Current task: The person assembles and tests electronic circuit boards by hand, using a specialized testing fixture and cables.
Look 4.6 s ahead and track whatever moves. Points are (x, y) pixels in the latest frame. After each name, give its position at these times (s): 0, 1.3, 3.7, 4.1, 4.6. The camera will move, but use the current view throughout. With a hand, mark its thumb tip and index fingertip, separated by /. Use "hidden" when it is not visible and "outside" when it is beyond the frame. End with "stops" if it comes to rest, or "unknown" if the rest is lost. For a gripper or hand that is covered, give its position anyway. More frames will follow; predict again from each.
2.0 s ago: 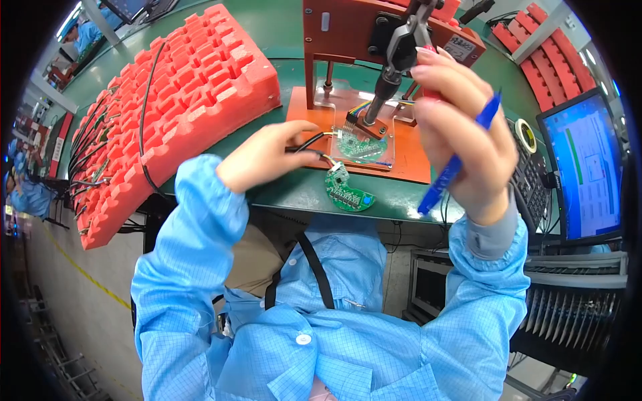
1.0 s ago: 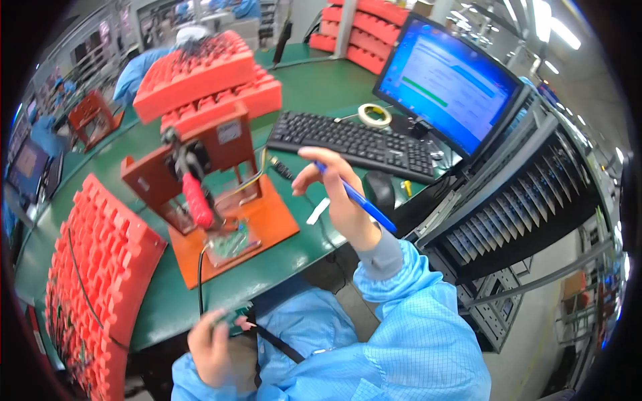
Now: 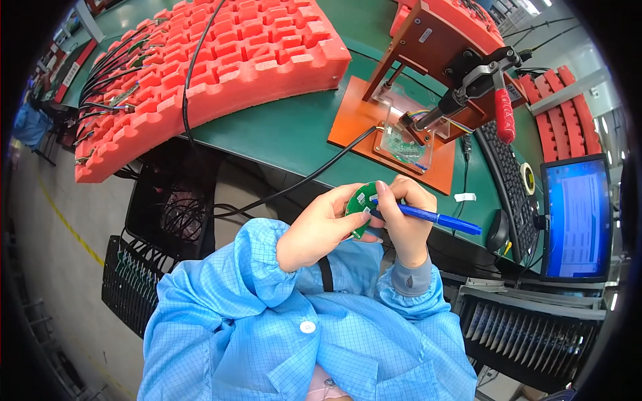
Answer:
blue marker pen: (429, 216) (109, 140) (296, 259) (330, 269) (316, 261)
right hand: (375, 186)/(387, 204) (83, 152)/(84, 147) (273, 242)/(269, 236) (312, 250)/(313, 244) (301, 241)/(301, 232)

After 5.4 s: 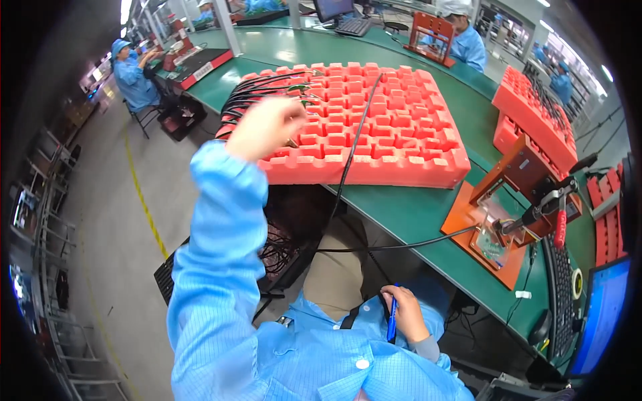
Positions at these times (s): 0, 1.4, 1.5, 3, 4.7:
blue marker pen: (392, 316) (451, 311) (456, 314) (526, 298) (615, 218)
green circuit board with black cable: hidden (435, 258) (440, 261) hidden (415, 127)
toggle clamp lever with red handle: (560, 229) (560, 229) (560, 229) (560, 229) (602, 180)
left hand: (294, 126)/(296, 126) (409, 244)/(419, 240) (415, 246)/(424, 242) (377, 19)/(376, 21) (481, 289)/(494, 253)
right hand: (385, 298)/(386, 291) (441, 287)/(460, 264) (447, 287)/(463, 268) (541, 272)/(553, 266) (618, 159)/(619, 151)

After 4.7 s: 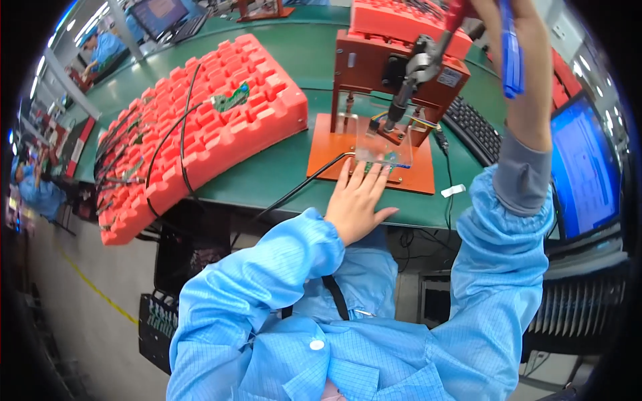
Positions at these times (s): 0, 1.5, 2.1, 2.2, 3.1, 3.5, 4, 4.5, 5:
blue marker pen: (512, 50) (486, 163) (479, 173) (473, 176) (464, 167) (461, 161) (456, 163) (455, 162) (443, 164)
toggle clamp lever with red handle: (456, 14) (451, 73) (426, 103) stops
left hand: (393, 210)/(386, 168) (394, 225)/(381, 186) (194, 184)/(188, 160) (191, 180)/(186, 157) unknown
right hand: outside (468, 82)/(478, 59) (476, 157)/(485, 155) (475, 162)/(483, 157) (471, 156)/(476, 154) (468, 139)/(471, 147) (461, 143)/(464, 147) (461, 143)/(463, 149) (454, 140)/(454, 140)

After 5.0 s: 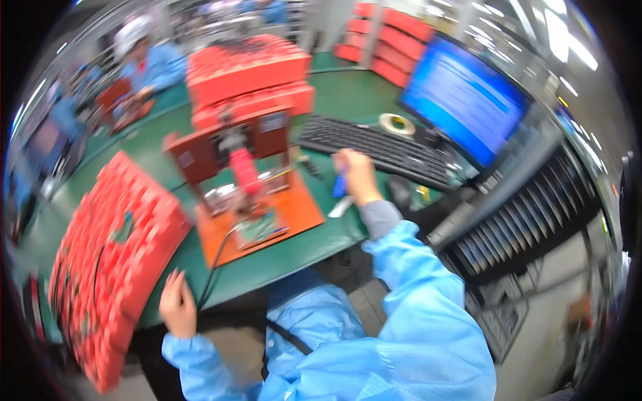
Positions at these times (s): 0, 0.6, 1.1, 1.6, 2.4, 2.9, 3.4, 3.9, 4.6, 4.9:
blue marker pen: (340, 183) (367, 171) (366, 171) (373, 166) (377, 168) (380, 169) (382, 181) (359, 182) stops
left hand: (181, 284)/(181, 274) outside outside (263, 364)/(238, 344) (305, 298)/(289, 283) (195, 319)/(187, 310) (115, 260)/(100, 245) (101, 247)/(96, 234) (104, 252)/(96, 237) (105, 251)/(96, 237)
right hand: (340, 158)/(340, 157) (360, 150)/(362, 154) (358, 151)/(362, 156) (361, 149)/(364, 154) (344, 150)/(348, 154) (369, 150)/(371, 153) (370, 156)/(371, 159) (352, 160)/(356, 163) stops

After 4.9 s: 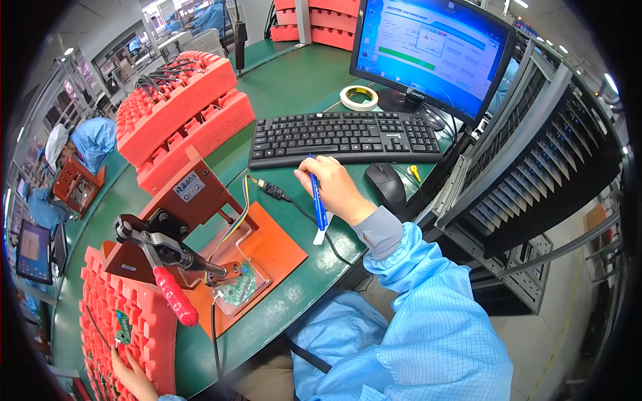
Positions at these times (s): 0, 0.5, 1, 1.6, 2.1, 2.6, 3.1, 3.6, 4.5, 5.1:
blue marker pen: (317, 196) (315, 197) (335, 274) (236, 301) (143, 156) (144, 131) (169, 178) (259, 299) (321, 166) (316, 320)
green circuit board with black cable: (238, 289) (238, 289) (238, 289) (238, 289) (278, 360) (269, 306) (276, 302) (268, 308) (278, 330) (266, 318)
green circuit board with black cable: (122, 328) (122, 338) (232, 377) (269, 295) (275, 301) (251, 261) (252, 258) (246, 269) (236, 291) (236, 291)
toggle clamp lever with red handle: (176, 296) (176, 296) (176, 296) (161, 279) (81, 190) (85, 177) (88, 205) (173, 290) (174, 298) (174, 298)
left hand: (123, 354)/(110, 345) (117, 361)/(114, 356) (206, 399)/(203, 395) (239, 314)/(237, 311) (245, 314)/(247, 313) (224, 276)/(217, 275) (219, 275)/(219, 270) (221, 284)/(208, 278) (266, 346)/(266, 329) (258, 310)/(262, 304)
right hand: (298, 174)/(305, 174) (296, 172)/(300, 168) (300, 246)/(295, 233) (189, 266)/(161, 282) (66, 145)/(60, 131) (64, 131)/(60, 119) (70, 159)/(68, 148) (215, 268)/(198, 275) (308, 145)/(311, 139) (268, 312)/(263, 315)

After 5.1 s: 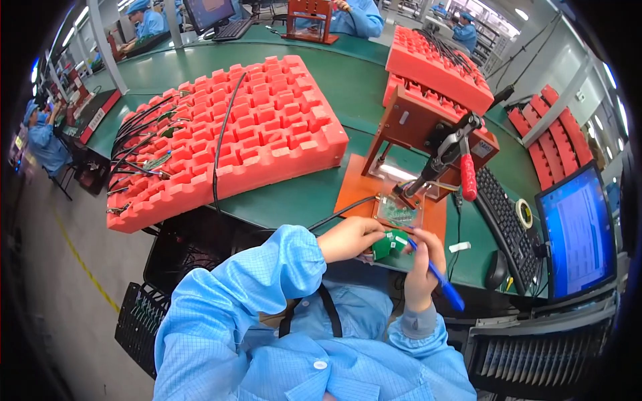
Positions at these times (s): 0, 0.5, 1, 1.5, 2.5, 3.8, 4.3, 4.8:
blue marker pen: (437, 276) (431, 245) (432, 244) (477, 303) (349, 284) (275, 293) (296, 303) (344, 303)
green circuit board with black cable: (391, 244) (382, 245) (384, 243) (439, 267) (77, 249) hidden hidden hidden
left hand: (382, 233)/(381, 234) (379, 235)/(374, 240) (381, 234)/(377, 239) (405, 271)/(410, 260) (79, 245)/(75, 241) (147, 308)/(138, 304) (142, 150)/(141, 142) (157, 134)/(160, 130)
right hand: (420, 241)/(410, 239) (401, 224)/(401, 239) (405, 225)/(404, 237) (470, 268)/(454, 255) (302, 239)/(299, 231) (251, 277)/(246, 272) (265, 287)/(262, 279) (317, 284)/(316, 280)

